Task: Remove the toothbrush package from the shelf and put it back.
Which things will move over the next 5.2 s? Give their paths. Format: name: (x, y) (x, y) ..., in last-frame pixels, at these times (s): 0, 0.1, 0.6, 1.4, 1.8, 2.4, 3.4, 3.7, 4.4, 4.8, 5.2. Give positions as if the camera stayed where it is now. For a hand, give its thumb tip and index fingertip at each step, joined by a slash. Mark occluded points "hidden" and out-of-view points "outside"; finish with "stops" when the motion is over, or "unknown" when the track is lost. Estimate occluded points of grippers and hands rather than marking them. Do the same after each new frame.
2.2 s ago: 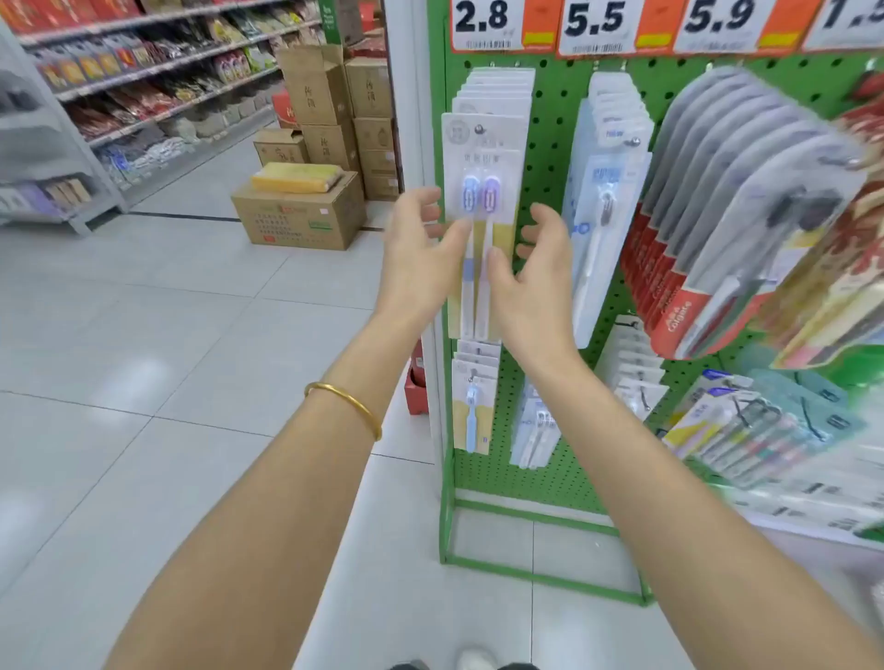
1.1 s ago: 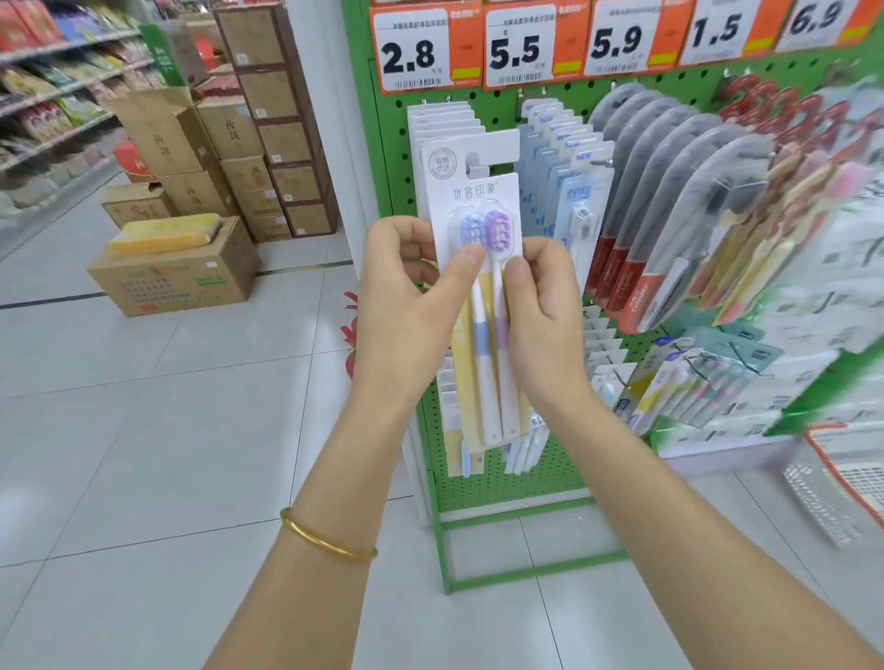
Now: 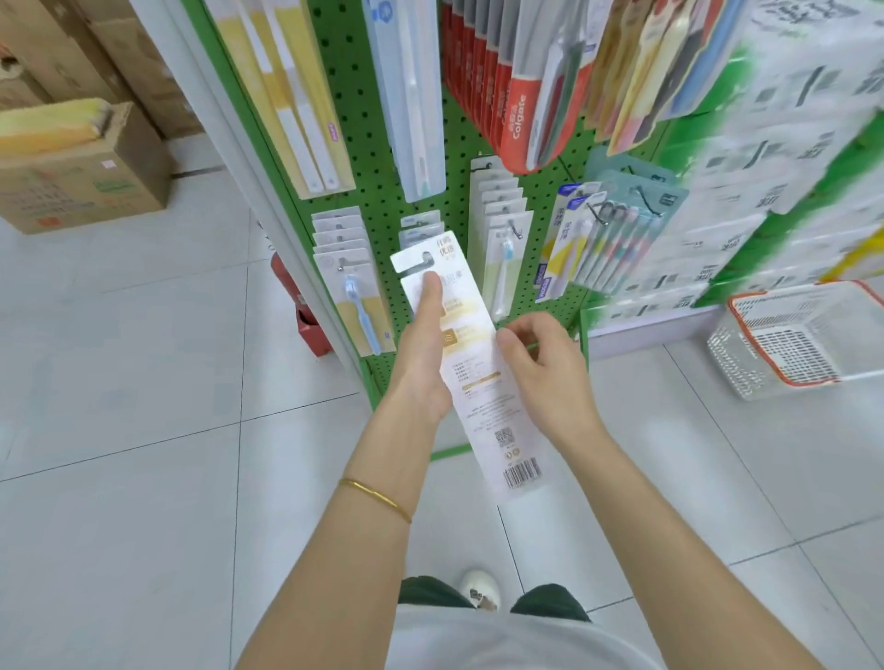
blue and purple toothbrush twin pack: (467, 365) (467, 354) (501, 348) (480, 313) (466, 341) (441, 345) (260, 91) (269, 80) (253, 57) (249, 44) (251, 54)
orange and grey toothbrush twin pack: (283, 80) (283, 80) (283, 80) (283, 80) (283, 80) (283, 80) hidden hidden (226, 15) (216, 26) (208, 22)
left hand: (438, 269)/(480, 302) (440, 253)/(479, 289) (506, 344)/(488, 326) (514, 417)/(502, 358) (486, 409)/(492, 377) (437, 289)/(420, 263) outside outside outside outside outside
right hand: (500, 329)/(499, 338) (490, 334)/(493, 361) (515, 314)/(500, 332) (505, 302)/(484, 324) (488, 322)/(489, 304) (467, 330)/(451, 319) (297, 49)/(303, 84) (307, 47)/(309, 82) (311, 97)/(331, 116) (308, 96)/(329, 116) (299, 99)/(324, 122)

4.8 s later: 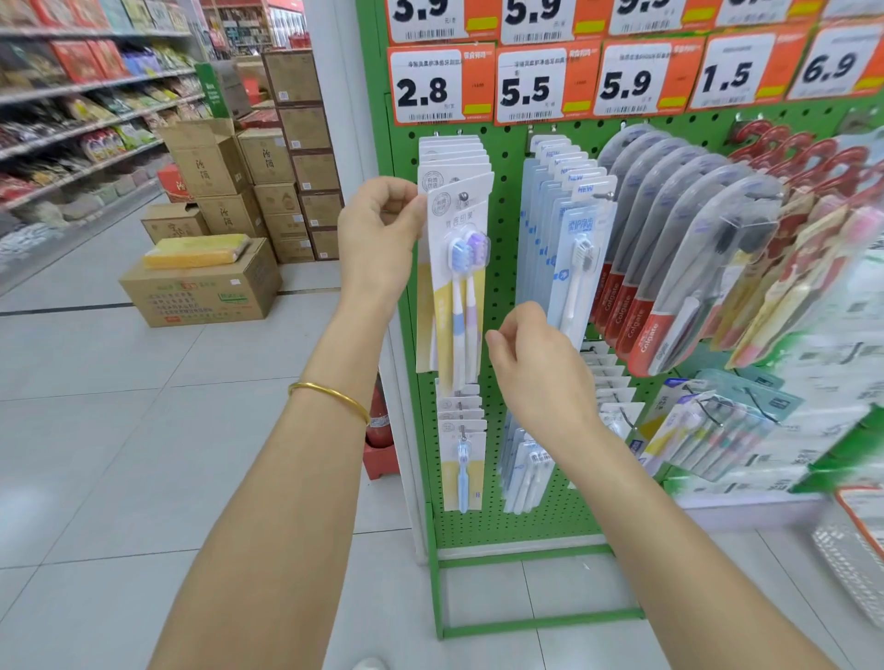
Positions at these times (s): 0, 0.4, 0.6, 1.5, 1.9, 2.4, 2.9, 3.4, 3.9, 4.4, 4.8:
blue and purple toothbrush twin pack: (460, 287) (461, 295) (465, 296) (463, 307) stops
orange and grey toothbrush twin pack: (425, 263) (426, 264) (420, 272) (518, 529) (588, 556) (673, 544) (661, 532) (632, 524) (604, 548) (586, 559) (564, 525)
left hand: (425, 198)/(424, 199) (426, 189)/(426, 190) (406, 200)/(407, 198) (454, 445)/(463, 446) (572, 458)/(560, 453) (697, 607)/(648, 520) outside/(666, 574) (670, 653)/(662, 583) (605, 567)/(622, 577) (566, 445)/(565, 456) (544, 409)/(558, 426)
right hand: (495, 324)/(507, 338) (490, 327)/(503, 342) (489, 329)/(501, 344) (540, 506)/(564, 551) (608, 520)/(618, 562) (702, 518)/(717, 562) (677, 498)/(709, 561) (646, 527)/(642, 517) (619, 555)/(618, 558) (609, 584)/(616, 581) (591, 566)/(536, 532)

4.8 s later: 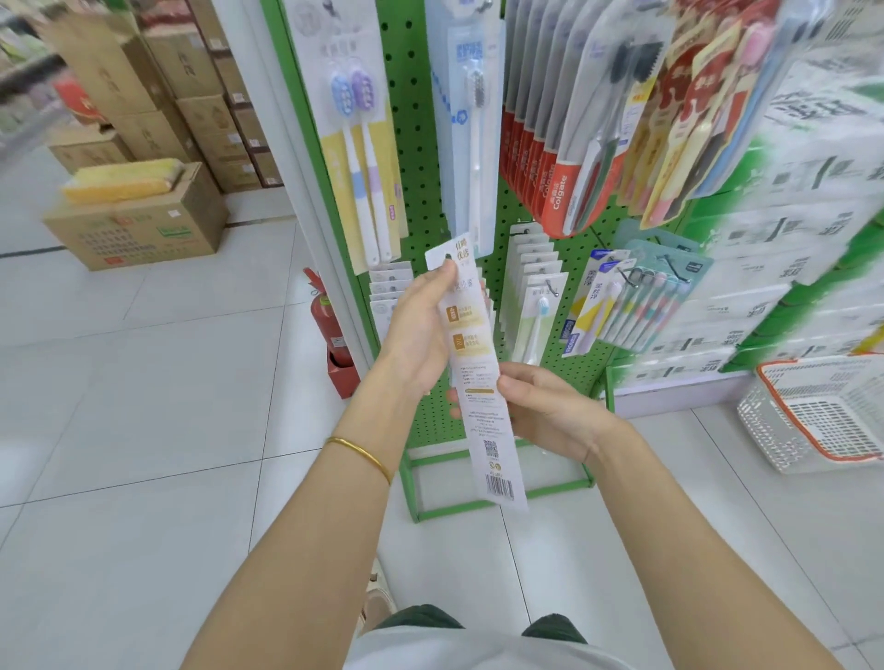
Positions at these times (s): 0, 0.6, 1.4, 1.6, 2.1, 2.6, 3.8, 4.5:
orange and grey toothbrush twin pack: (478, 370) (406, 186) (372, 163) (370, 158) (365, 158) (364, 156) (356, 147) (356, 147)
blue and purple toothbrush twin pack: hidden hidden hidden hidden hidden (316, 87) (474, 423) (555, 396)
left hand: (454, 264)/(470, 282) (369, 90)/(370, 94) (335, 80)/(312, 71) (328, 79)/(302, 71) (287, 3)/outside outside (401, 321)/(404, 319) (569, 411)/(534, 347)
right hand: (486, 384)/(455, 381) (370, 226)/(441, 187) (339, 194)/(403, 158) (351, 193)/(408, 149) (377, 147)/(396, 103) (382, 143)/(400, 104) (478, 380)/(487, 406) (575, 360)/(572, 364)

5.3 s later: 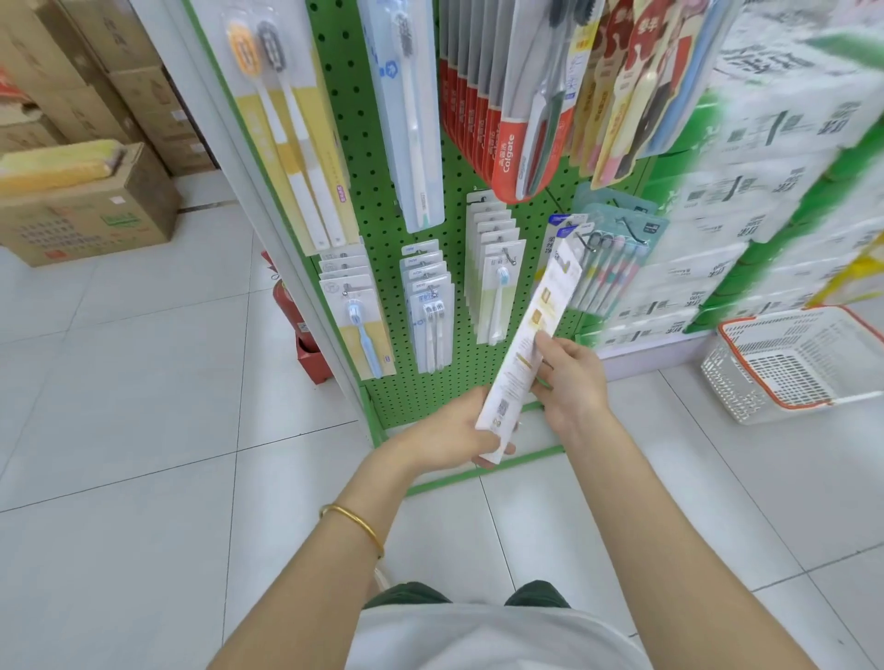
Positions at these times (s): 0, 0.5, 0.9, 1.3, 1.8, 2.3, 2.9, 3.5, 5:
blue and purple toothbrush twin pack: (533, 345) (478, 371) (461, 375) (423, 338) (337, 172) (295, 129) (291, 120) (302, 121) (285, 107)
left hand: (495, 437)/(512, 407) (476, 315)/(480, 325) (432, 261)/(427, 256) (395, 217)/(407, 205) (287, 89)/(284, 81) (210, 36)/(228, 29) (215, 36)/(205, 28) (185, 57)/(182, 17) outside
right hand: (536, 338)/(534, 345) (486, 342)/(479, 339) (462, 351)/(466, 350) (422, 316)/(385, 335) (295, 189)/(353, 173) (266, 137)/(320, 128) (264, 129)/(314, 126) (271, 126)/(326, 117) (291, 149)/(331, 101)

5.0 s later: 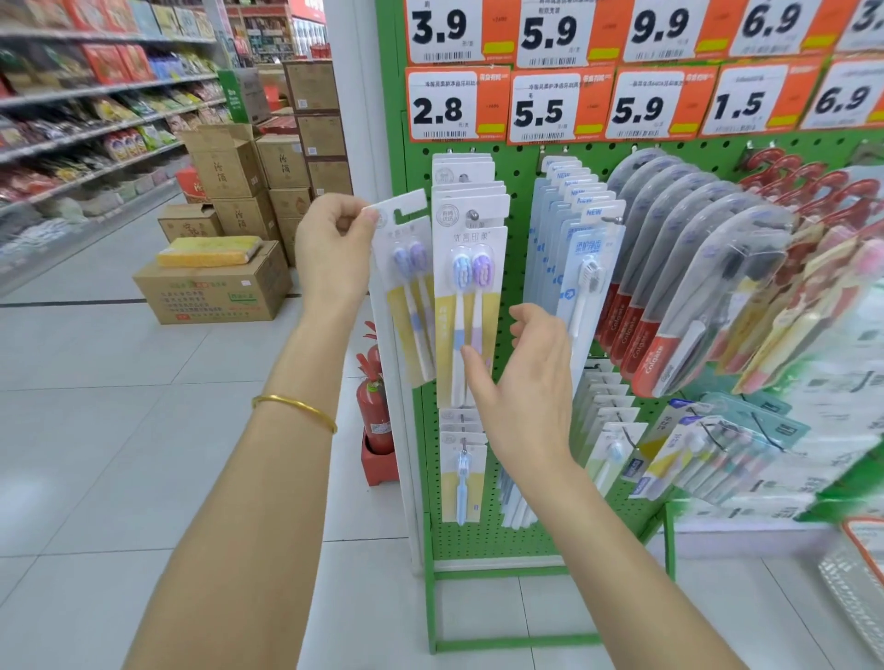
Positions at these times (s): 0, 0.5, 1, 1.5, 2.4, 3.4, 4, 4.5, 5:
blue and purple toothbrush twin pack: (410, 290) (437, 533) (614, 608) (703, 593) (687, 546) (619, 581) (586, 524) (502, 354) (479, 332)
left hand: (370, 214)/(374, 212) (374, 443)/(380, 444) (595, 477)/(552, 449) (712, 637)/(666, 538) (648, 659)/(660, 599) (598, 424)/(601, 424) (569, 380)/(580, 366) (455, 279)/(466, 301) (441, 256)/(446, 263)
right hand: (471, 344)/(513, 310) (476, 504)/(472, 483) (618, 558)/(637, 602) (721, 554)/(714, 569) (691, 546)/(697, 534) (638, 575)/(626, 556) (582, 539)/(545, 501) (458, 364)/(525, 351) (455, 331)/(500, 334)

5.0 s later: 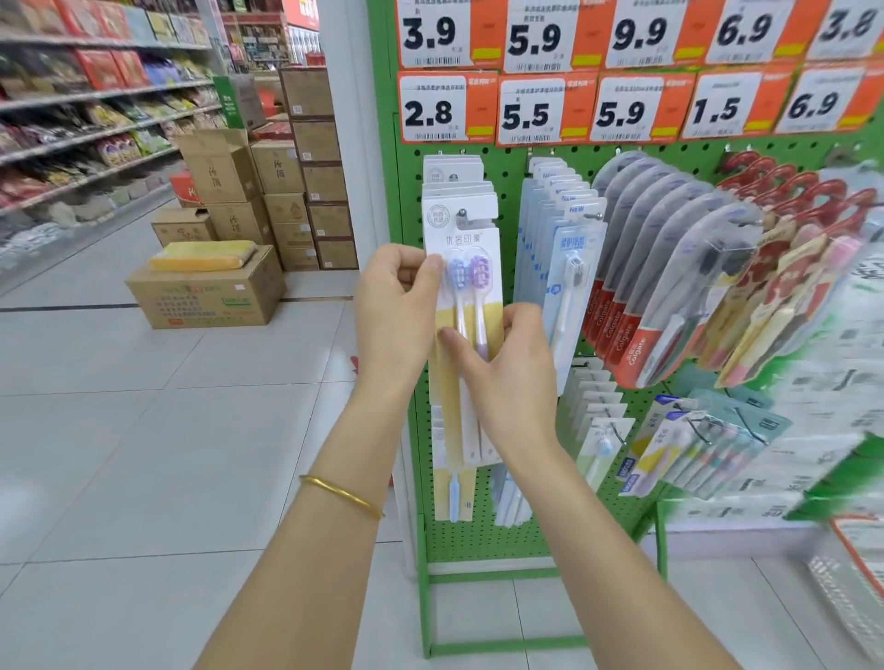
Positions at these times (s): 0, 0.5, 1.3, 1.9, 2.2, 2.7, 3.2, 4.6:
blue and purple toothbrush twin pack: (468, 325) (461, 303) stops
blue and purple toothbrush twin pack: hidden hidden hidden hidden (424, 236) (367, 298) (460, 535) (705, 539)
left hand: (431, 251)/(436, 257) (430, 242)/(432, 249) (377, 199)/(393, 179) (433, 167)/(435, 163) (418, 157)/(422, 156) (330, 223)/(335, 220) (387, 435)/(394, 435) outside/(657, 537)
right hand: (445, 324)/(489, 327) (443, 304)/(482, 310) (473, 267)/(493, 261) (478, 262)/(492, 263) (481, 261)/(495, 262) (482, 317)/(496, 310) (485, 518)/(470, 526) (722, 527)/(718, 542)

